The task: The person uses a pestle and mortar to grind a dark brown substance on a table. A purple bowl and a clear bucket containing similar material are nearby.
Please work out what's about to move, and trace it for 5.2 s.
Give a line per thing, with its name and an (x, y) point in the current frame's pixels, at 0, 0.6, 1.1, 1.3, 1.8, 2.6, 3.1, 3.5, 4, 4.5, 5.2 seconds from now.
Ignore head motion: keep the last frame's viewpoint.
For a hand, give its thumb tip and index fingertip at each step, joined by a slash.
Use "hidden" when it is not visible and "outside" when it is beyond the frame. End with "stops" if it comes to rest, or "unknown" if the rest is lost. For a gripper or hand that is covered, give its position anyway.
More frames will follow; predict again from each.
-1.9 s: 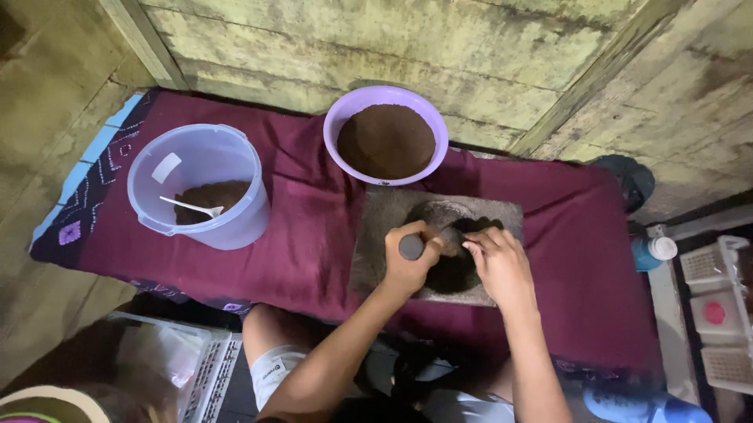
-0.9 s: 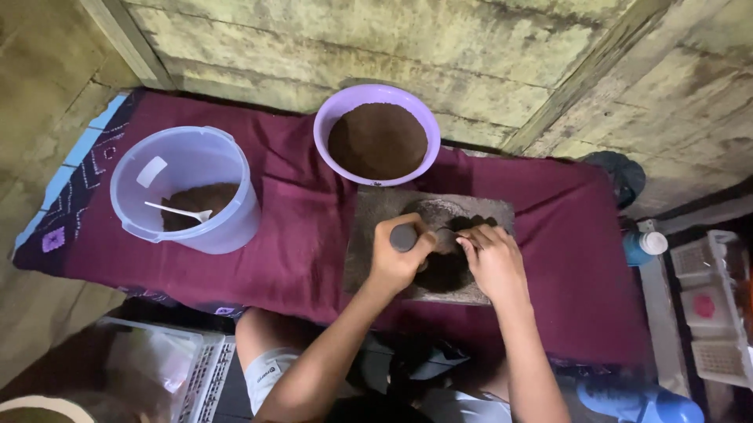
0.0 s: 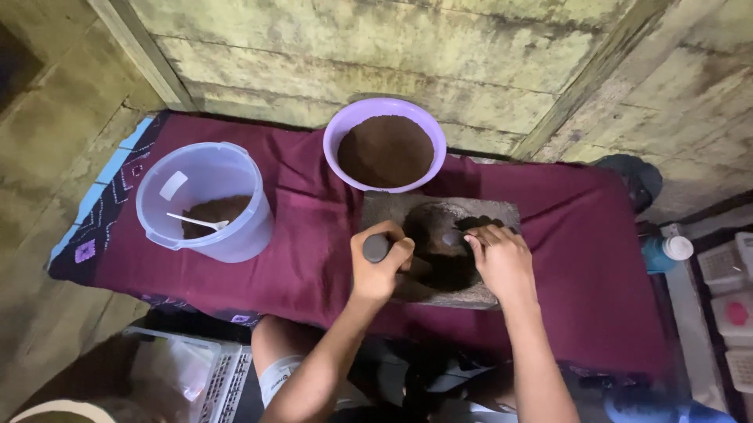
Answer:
dark pestle: (385, 250) (393, 253) (388, 255) (399, 254) (407, 253) (402, 248) (399, 255) (419, 254) (416, 252) (403, 257) (404, 263)
left hand: (411, 241)/(405, 258) (423, 240)/(415, 261) (417, 247)/(409, 264) (422, 244)/(420, 259) (431, 242)/(428, 261) (432, 244)/(423, 259) (429, 250)/(420, 265) (443, 244)/(439, 256) (439, 240)/(436, 251) (430, 249)/(423, 262) (430, 252)/(427, 265)

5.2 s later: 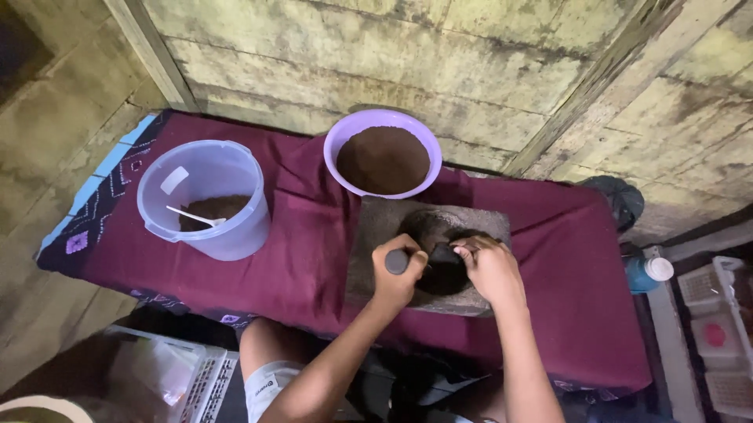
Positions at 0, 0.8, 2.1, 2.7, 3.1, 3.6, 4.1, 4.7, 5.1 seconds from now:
dark pestle: (401, 262) (410, 259) (420, 268) (415, 265) (406, 252) (380, 230) (377, 237) (405, 243) (419, 251)
left hand: (426, 252)/(423, 264) (437, 254)/(430, 267) (450, 260)/(438, 274) (442, 256)/(432, 270) (438, 250)/(426, 267) (404, 234)/(397, 240) (410, 244)/(399, 251) (436, 244)/(430, 254) (447, 248)/(443, 255)

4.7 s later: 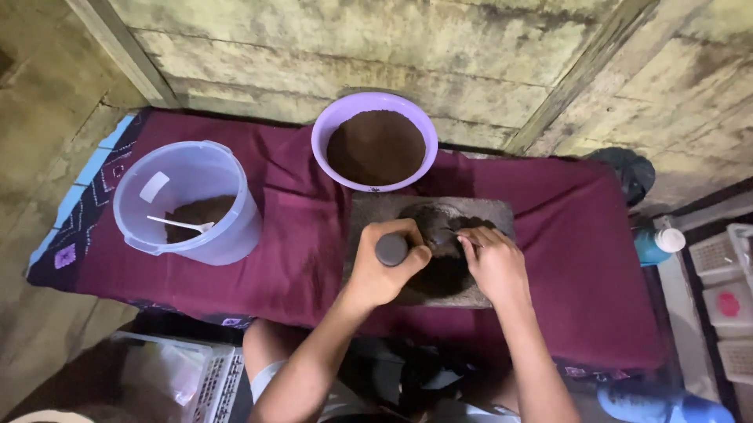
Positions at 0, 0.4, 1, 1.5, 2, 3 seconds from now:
dark pestle: (395, 250) (412, 256) (408, 268) (409, 259) (392, 247) (373, 260)
left hand: (429, 250)/(423, 260) (442, 251)/(438, 259) (437, 255)/(431, 272) (438, 246)/(433, 264) (414, 231)/(413, 249) (386, 237)/(385, 251)
right hand: (459, 240)/(461, 240) (461, 242)/(466, 241) (462, 245)/(464, 245) (459, 241)/(464, 241) (458, 241)/(464, 241) (475, 233)/(495, 210)

